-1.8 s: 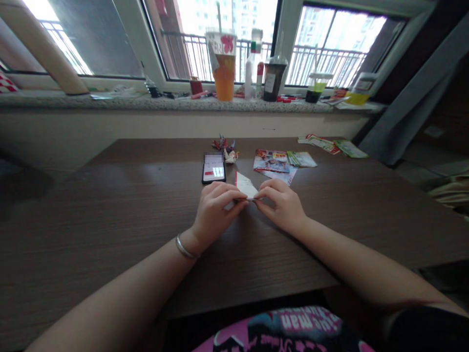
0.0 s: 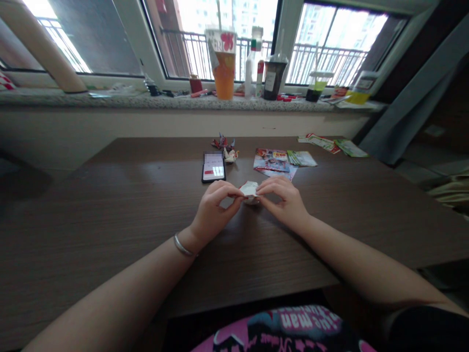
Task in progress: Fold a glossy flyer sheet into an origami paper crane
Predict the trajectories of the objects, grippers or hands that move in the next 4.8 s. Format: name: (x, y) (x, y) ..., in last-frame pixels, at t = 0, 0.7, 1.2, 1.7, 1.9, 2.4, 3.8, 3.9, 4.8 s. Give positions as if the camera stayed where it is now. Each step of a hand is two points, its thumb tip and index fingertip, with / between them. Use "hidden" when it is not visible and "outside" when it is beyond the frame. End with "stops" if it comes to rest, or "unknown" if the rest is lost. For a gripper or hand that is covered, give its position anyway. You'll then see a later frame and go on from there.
partly folded glossy flyer sheet: (250, 193) (250, 201) (250, 199) (252, 201) (251, 201) (251, 201) (250, 201) (250, 198) (249, 202)

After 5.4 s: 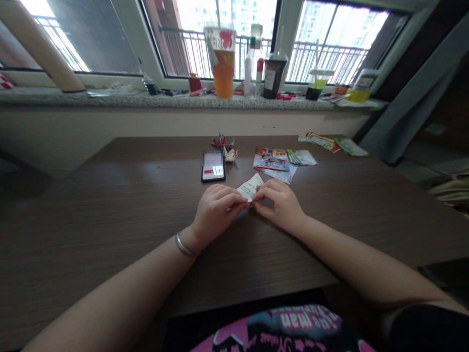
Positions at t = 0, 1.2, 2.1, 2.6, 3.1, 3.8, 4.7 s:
partly folded glossy flyer sheet: (250, 189) (254, 183) (251, 183) (247, 191) (249, 192) (246, 191) (248, 201)
left hand: (248, 204)/(244, 204) (231, 192)/(228, 191) (225, 188)/(229, 187) (230, 192)/(231, 192) (231, 195)/(233, 186) (239, 210)/(237, 190) (238, 211)/(248, 210)
right hand: (255, 202)/(255, 204) (263, 195)/(264, 198) (264, 191)/(262, 192) (264, 190)/(260, 181) (263, 193)/(259, 191) (259, 205)/(256, 207) (261, 205)/(258, 206)

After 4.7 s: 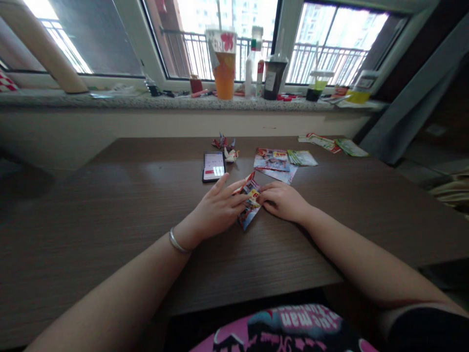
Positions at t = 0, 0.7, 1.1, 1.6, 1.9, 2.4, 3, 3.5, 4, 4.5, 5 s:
left hand: (240, 209)/(250, 208) (242, 212)/(253, 206) (241, 219)/(252, 208) (241, 221)/(252, 211) (242, 221)/(256, 213) (244, 223)/(258, 213) (242, 225)/(258, 213) (242, 222)/(256, 214) (243, 223)/(257, 215) (242, 221)/(255, 212) (247, 221)/(254, 211)
right hand: (263, 204)/(259, 205) (259, 202)/(256, 202) (260, 202)/(258, 203) (267, 200)/(258, 198) (260, 201)/(258, 199) (259, 196)/(257, 188) (262, 191)/(263, 191) (263, 190)/(264, 187) (261, 195)/(263, 195) (261, 197)/(261, 196) (259, 200)/(256, 195)

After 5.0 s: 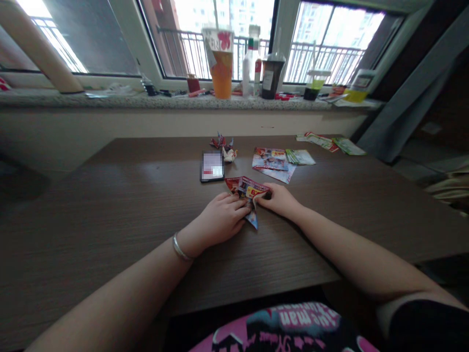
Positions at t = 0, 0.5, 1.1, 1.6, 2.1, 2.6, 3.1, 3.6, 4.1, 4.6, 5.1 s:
partly folded glossy flyer sheet: (248, 195) (250, 191) (250, 202) (240, 197) (239, 198) (241, 197) (240, 198) (244, 199) (245, 197) stops
left hand: (245, 221)/(252, 211) (245, 214)/(252, 199) (251, 219)/(252, 181) (247, 208)/(243, 171) (244, 199)/(240, 173) (247, 209)/(236, 172) (248, 203)/(232, 167) (241, 199)/(245, 189) (242, 197)/(243, 192) (242, 197)/(244, 195) (244, 198)/(245, 198)
right hand: (256, 200)/(254, 194) (258, 194)/(260, 194) (258, 198)/(257, 199) (256, 199)/(255, 195) (252, 205)/(250, 199) (254, 199)/(249, 194) (253, 201)/(246, 199) (257, 197)/(249, 196) (256, 197)/(253, 196) stops

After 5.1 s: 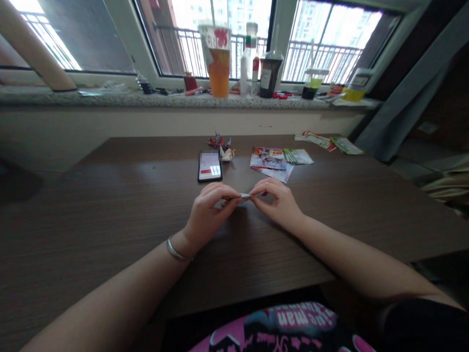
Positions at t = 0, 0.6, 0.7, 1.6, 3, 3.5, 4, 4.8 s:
left hand: (239, 199)/(240, 199) (240, 201)/(240, 202) (240, 201)/(241, 202) (242, 203)/(242, 206) (235, 197)/(234, 201) (234, 197)/(234, 194) (230, 193)/(231, 190) (232, 198)/(232, 199)
right hand: (253, 198)/(251, 197) (252, 199)/(251, 202) (253, 200)/(251, 201) (251, 203)/(249, 204) (254, 198)/(253, 198) (259, 199)/(258, 201) (257, 201)/(257, 202) (258, 193)/(252, 185)

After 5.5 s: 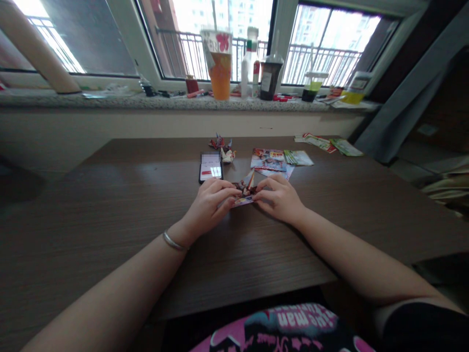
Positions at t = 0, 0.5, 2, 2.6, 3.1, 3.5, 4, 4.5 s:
left hand: (234, 199)/(242, 194) (236, 204)/(242, 204) (242, 220)/(250, 214) (240, 223)/(253, 213) (240, 223)/(254, 214) (241, 225)/(255, 219) (245, 233)/(259, 220) (248, 235)/(261, 219)
right hand: (256, 201)/(254, 201) (255, 207)/(253, 209) (255, 200)/(253, 204) (255, 199)/(253, 201) (254, 199)/(253, 201) (254, 197)/(251, 192) (255, 192)/(254, 190) (258, 189)/(257, 189)

